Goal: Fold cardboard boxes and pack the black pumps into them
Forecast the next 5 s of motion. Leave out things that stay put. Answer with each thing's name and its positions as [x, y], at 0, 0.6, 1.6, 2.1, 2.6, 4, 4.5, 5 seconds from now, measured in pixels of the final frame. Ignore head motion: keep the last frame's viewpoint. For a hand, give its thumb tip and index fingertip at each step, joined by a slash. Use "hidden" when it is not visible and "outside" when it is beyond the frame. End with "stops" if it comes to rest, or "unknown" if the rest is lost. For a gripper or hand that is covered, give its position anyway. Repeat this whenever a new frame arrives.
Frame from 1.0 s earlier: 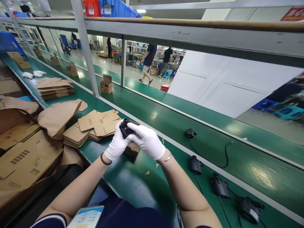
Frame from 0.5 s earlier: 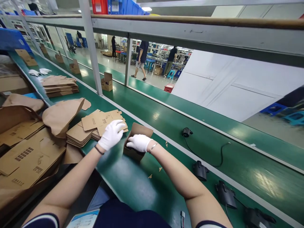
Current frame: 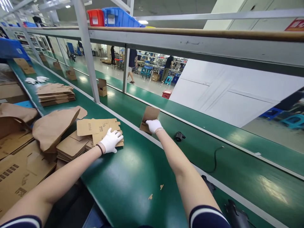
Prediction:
black pump with cable: [179, 136] [179, 136] [179, 136] [179, 136] [179, 136] [147, 159] [149, 189] [123, 151]
small cardboard box: [150, 119] [101, 92] stops
small cardboard box: [99, 130] [119, 156] [148, 170] [141, 147] [131, 148] [130, 157] stops
left hand: [117, 148]/[122, 139] [122, 147]/[123, 121] [141, 144]/[142, 139] [129, 147]/[131, 134] [121, 145]/[120, 137] [156, 174]/[153, 143] [150, 209]/[153, 150] [129, 156]/[119, 138]

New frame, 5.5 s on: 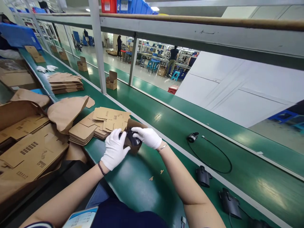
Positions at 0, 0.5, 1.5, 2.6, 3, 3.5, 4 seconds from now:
black pump with cable: [133, 139] [133, 135] hidden [147, 99] [147, 99] [147, 99] hidden
black pump with cable: [192, 137] [192, 137] [192, 137] [192, 137] [192, 137] [179, 123] [171, 115]
small cardboard box: [134, 136] [138, 130] [111, 80] stops
small cardboard box: [112, 118] [111, 117] [136, 127] [155, 138] [144, 140] [134, 145] [136, 142]
left hand: [131, 147]/[129, 135] [125, 132]/[130, 123] [144, 107]/[143, 104] [152, 142]/[152, 134] [140, 148]/[136, 130] [126, 154]/[120, 134] unknown
right hand: [133, 134]/[130, 131] [139, 144]/[135, 138] unknown

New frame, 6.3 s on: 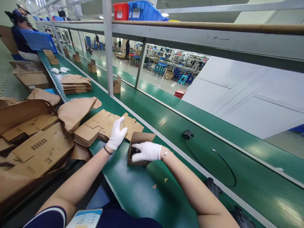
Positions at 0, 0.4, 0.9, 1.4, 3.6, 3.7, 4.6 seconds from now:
black pump with cable: [135, 151] [149, 132] [164, 112] [164, 112] [164, 112] [164, 112] hidden
black pump with cable: [188, 134] [188, 134] [188, 134] [188, 134] [169, 125] [172, 131] [166, 201]
small cardboard box: [141, 148] [166, 113] [129, 89] stops
small cardboard box: [123, 127] [124, 128] [146, 146] [158, 159] [137, 131] stops
left hand: [129, 131]/[128, 118] [146, 131]/[140, 121] [164, 143]/[158, 138] [148, 124]/[141, 125] [160, 132]/[162, 131] [165, 127]/[170, 132] [162, 156]/[171, 159]
right hand: [135, 158]/[133, 151] [161, 123]/[158, 119] [166, 126]/[157, 122] [183, 138]/[171, 123] [172, 113]/[170, 119] unknown

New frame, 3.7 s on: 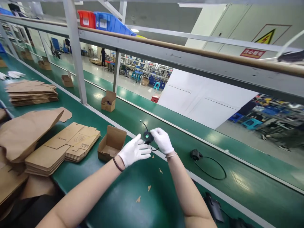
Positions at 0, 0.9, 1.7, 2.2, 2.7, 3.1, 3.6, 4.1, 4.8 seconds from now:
black pump with cable: [148, 137] [144, 218] [122, 148] [139, 182] [109, 149] [116, 167] [108, 161] [111, 147] [142, 140]
small cardboard box: [112, 144] [112, 144] [112, 144] [112, 144] [112, 144] [112, 144] [112, 144] [115, 145] [173, 133]
left hand: [142, 133]/[148, 137] [139, 167]/[149, 166] [124, 144]/[127, 143] [138, 169]/[146, 164] [118, 149]/[116, 138] [118, 184]/[122, 149] [118, 169]/[108, 148] [100, 153]/[106, 148] [88, 121]/[75, 118]

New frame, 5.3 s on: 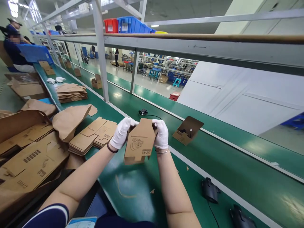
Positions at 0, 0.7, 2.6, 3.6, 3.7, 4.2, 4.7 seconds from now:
black pump with cable: [143, 112] [143, 112] [125, 100] [136, 134] [133, 132] [140, 153] [127, 136]
small cardboard box: [140, 142] [145, 142] [180, 154] stops
left hand: [129, 117]/[133, 125] [143, 134]/[143, 134] [137, 101]/[136, 101] [135, 134]/[134, 132] [134, 128]/[135, 128] [138, 165]/[142, 137] [124, 132]/[130, 128]
right hand: [157, 119]/[150, 120] [154, 137]/[150, 137] unknown

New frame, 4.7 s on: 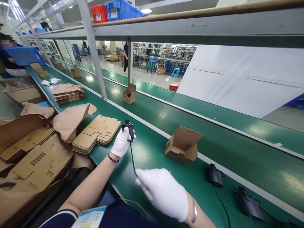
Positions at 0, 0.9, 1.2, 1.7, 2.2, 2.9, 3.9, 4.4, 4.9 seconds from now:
black pump with cable: [128, 130] [155, 145] [191, 142] [165, 115] stops
small cardboard box: [183, 145] [183, 145] [185, 145] [188, 145] [174, 117] [165, 113] stops
small cardboard box: hidden hidden hidden hidden [94, 132] [113, 130] [172, 151] [168, 144] [158, 124]
left hand: [126, 127]/[131, 122] [160, 153]/[151, 133] [179, 157]/[177, 139] [176, 156]/[172, 153] [163, 124]/[165, 117] [124, 117]/[117, 113] [156, 127]/[152, 128] [162, 133]/[164, 133] [141, 121]/[145, 117]
right hand: [142, 173]/[143, 175] [159, 148]/[157, 137] [190, 139]/[186, 135] [194, 133]/[190, 131] [195, 131]/[196, 129] [148, 139]/[148, 137] [195, 140]/[181, 126] [180, 141]/[172, 136] [181, 131]/[183, 124]

